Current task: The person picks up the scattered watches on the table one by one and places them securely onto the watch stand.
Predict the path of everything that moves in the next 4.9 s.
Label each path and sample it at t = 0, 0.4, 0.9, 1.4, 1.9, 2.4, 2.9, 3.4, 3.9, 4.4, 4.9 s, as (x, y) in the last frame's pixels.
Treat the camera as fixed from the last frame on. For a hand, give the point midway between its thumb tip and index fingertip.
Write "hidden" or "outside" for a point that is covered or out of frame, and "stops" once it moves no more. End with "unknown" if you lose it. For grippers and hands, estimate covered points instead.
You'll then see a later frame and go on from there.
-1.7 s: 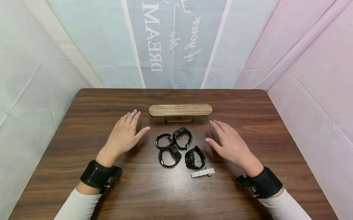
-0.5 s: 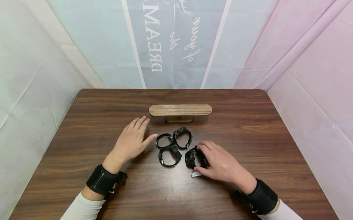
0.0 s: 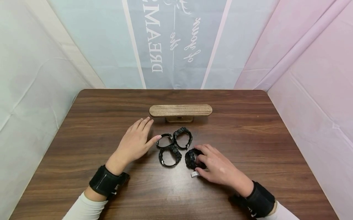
black sports watch with blue-gray dial: (193, 158) (192, 156) (193, 142) (188, 136) (182, 133) (181, 132) (181, 133) (196, 120) (219, 109) (218, 110) (213, 110)
left hand: (157, 129) (160, 129) (167, 130) (180, 129) (178, 126) (175, 124) (178, 125) (170, 113) (161, 111) stops
right hand: (200, 169) (200, 164) (205, 151) (200, 147) (193, 143) (193, 133) (179, 138) (194, 123) (218, 108) (218, 110) (212, 111)

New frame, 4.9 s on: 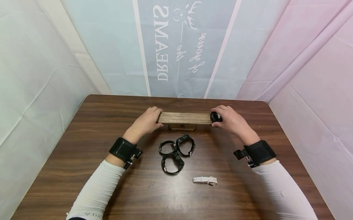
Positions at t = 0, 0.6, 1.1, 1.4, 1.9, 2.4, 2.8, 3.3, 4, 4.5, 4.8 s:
black sports watch with blue-gray dial: (216, 117) (212, 118) (207, 118) (205, 118) (201, 118) (195, 118) (193, 118) (190, 118) stops
right hand: (215, 119) (211, 119) (206, 120) (204, 120) (199, 120) (194, 120) (192, 120) (188, 120) (187, 120) (186, 119) (189, 117)

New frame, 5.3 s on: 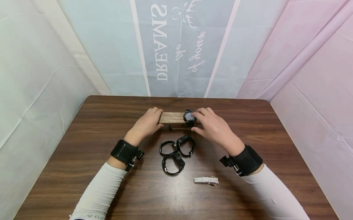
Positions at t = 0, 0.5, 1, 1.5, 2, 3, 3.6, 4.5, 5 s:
black sports watch with olive bezel: (185, 145) (185, 145) (185, 145) (185, 145) (186, 145) (186, 139) (186, 137) (183, 134) (178, 131)
left hand: (165, 118) (165, 118) (165, 118) (165, 119) (165, 119) (165, 118) (165, 117) (187, 134) (185, 131)
right hand: (195, 123) (196, 135) (197, 145) (197, 150) (196, 152) (198, 145) (199, 141) (196, 138) (199, 130)

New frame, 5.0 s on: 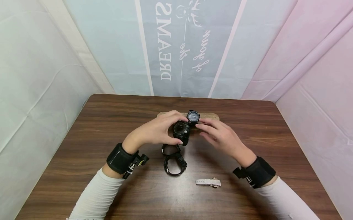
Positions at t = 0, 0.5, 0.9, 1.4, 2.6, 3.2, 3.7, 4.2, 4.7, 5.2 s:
black sports watch with olive bezel: (181, 131) (175, 128) (168, 124) (159, 121) (147, 117) (153, 117) (158, 117) (163, 117) (167, 118) (172, 118)
left hand: (188, 132) (183, 129) (174, 127) (165, 124) (153, 118) (158, 118) (163, 119) (167, 118) (172, 119) (177, 119)
right hand: (202, 131) (209, 122) (212, 119) stops

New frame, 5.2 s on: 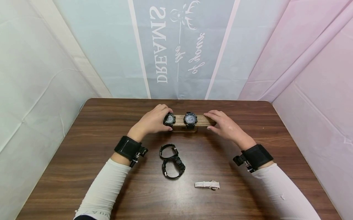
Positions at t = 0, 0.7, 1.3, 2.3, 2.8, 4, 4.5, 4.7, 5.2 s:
black sports watch with olive bezel: (169, 120) (175, 120) stops
left hand: (174, 121) (180, 121) (182, 121) (183, 122) (184, 122) (178, 169) (182, 171) stops

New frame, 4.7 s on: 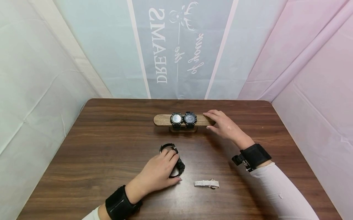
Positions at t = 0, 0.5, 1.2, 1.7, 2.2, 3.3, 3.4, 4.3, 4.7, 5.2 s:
chunky all-black sports watch: (176, 167) (177, 167) (178, 165) (178, 155) (178, 148) (180, 134) (180, 133) (184, 134) (191, 130) (201, 126)
left hand: (183, 169) (183, 168) (182, 166) (182, 156) (181, 149) (180, 134) (181, 133) (181, 133) (172, 127) (165, 121)

